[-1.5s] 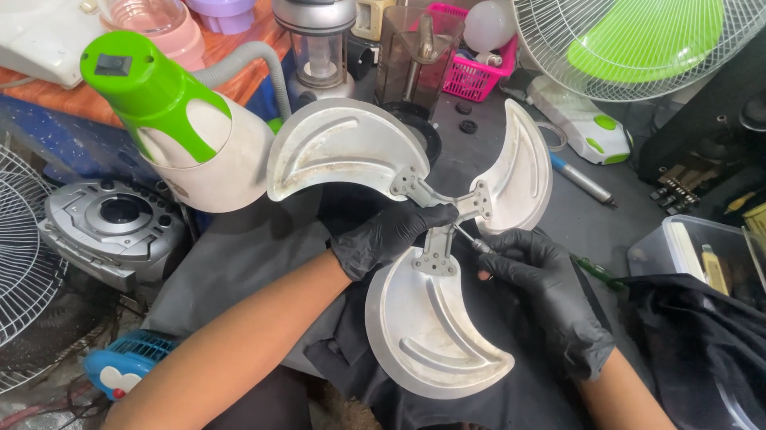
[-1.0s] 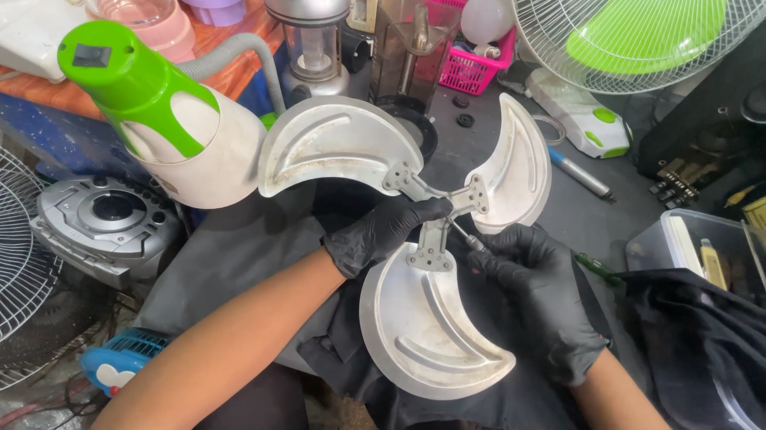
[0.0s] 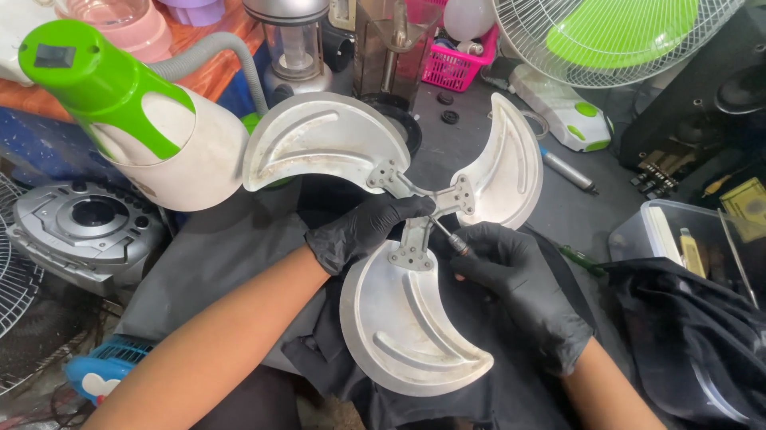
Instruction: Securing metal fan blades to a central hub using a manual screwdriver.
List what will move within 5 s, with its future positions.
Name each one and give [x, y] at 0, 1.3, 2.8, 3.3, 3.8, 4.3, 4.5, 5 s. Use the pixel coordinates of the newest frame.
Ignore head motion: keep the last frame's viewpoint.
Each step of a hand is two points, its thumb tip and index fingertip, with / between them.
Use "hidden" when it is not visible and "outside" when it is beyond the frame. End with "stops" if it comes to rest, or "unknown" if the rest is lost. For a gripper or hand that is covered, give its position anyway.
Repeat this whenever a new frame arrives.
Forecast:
left hand: [440, 200]/[436, 203] [441, 195]/[435, 202] [441, 204]/[436, 211] [433, 210]/[435, 206] [435, 203]/[438, 205] [422, 212]/[438, 203] [416, 221]/[433, 203] [423, 221]/[433, 207]
right hand: [449, 254]/[447, 243] [461, 256]/[460, 253] [454, 250]/[455, 227] [453, 244]/[463, 225] [446, 249]/[454, 241] [451, 251]/[452, 230] [454, 255]/[455, 238] [460, 249]/[461, 232]

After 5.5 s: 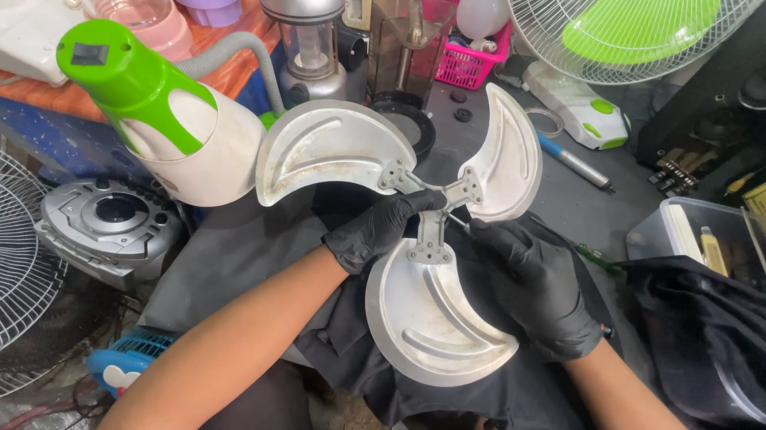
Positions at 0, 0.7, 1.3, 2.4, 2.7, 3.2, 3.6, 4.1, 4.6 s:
left hand: [427, 212]/[446, 202] [441, 198]/[445, 194] [441, 206]/[448, 202] [441, 196]/[443, 200] [442, 194]/[442, 198] [448, 195]/[444, 200] [459, 196]/[454, 204] [449, 198]/[451, 202] [454, 193]/[451, 205]
right hand: [485, 250]/[474, 225] [465, 254]/[474, 224] [478, 249]/[480, 222] [465, 249]/[470, 236] [475, 251]/[478, 217] [463, 250]/[471, 235] [481, 256]/[473, 225] [476, 263]/[469, 225] [469, 253]/[470, 218]

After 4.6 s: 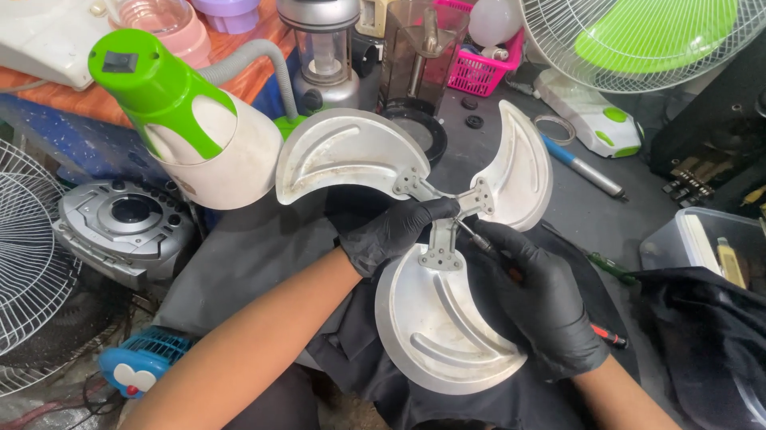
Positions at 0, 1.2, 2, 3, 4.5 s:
right hand: [481, 260]/[482, 224] [483, 255]/[483, 228] [494, 262]/[487, 241] [470, 256]/[473, 239] [479, 258]/[484, 243]

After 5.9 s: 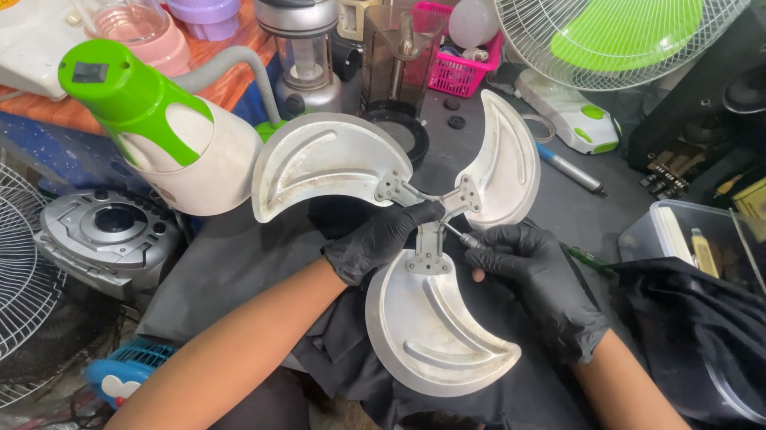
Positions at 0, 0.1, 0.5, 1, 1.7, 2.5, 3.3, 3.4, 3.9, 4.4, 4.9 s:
left hand: [439, 215]/[441, 209] [443, 207]/[442, 207] [452, 207]/[453, 210] [447, 214]/[452, 216] [444, 218]/[453, 216] [444, 209]/[445, 215] [446, 204]/[449, 206] [446, 207]/[448, 209] [451, 224]/[452, 215] [451, 209]/[448, 221] [450, 211]/[450, 218]
right hand: [471, 250]/[471, 246] [465, 250]/[469, 243] [481, 250]/[474, 226] [468, 256]/[470, 252] [471, 258]/[477, 250] [458, 250]/[467, 245] [457, 254]/[465, 232] [462, 255]/[471, 228] [462, 257]/[469, 248] [478, 258]/[478, 229] [468, 253]/[475, 251]

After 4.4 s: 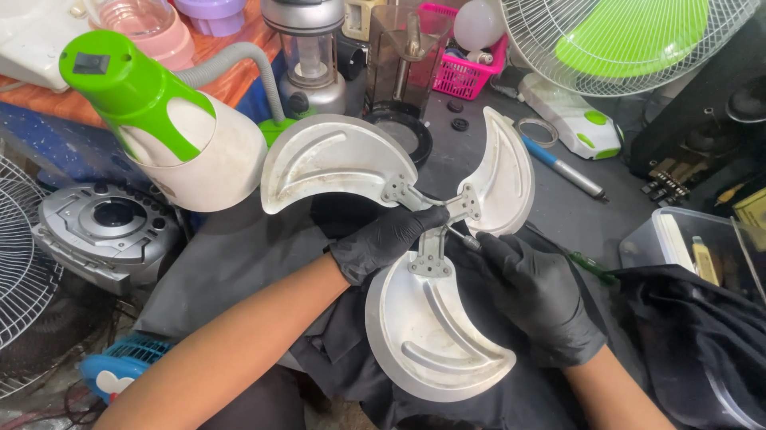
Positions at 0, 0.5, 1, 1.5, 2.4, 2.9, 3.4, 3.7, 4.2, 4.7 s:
left hand: [452, 208]/[449, 220] [452, 210]/[450, 217] [441, 207]/[440, 210] [440, 227]/[449, 220] [461, 218]/[464, 222] [450, 206]/[465, 202] [436, 221]/[451, 201] [437, 228]/[451, 201] [430, 224]/[450, 195] [442, 199]/[467, 213]
right hand: [479, 257]/[480, 229] [468, 252]/[476, 251] [469, 260]/[473, 235] [473, 258]/[474, 250] [465, 261]/[464, 236] [462, 255]/[467, 234] [458, 263]/[467, 250] [474, 264]/[475, 260] [468, 246]/[481, 272] [465, 259]/[466, 253]

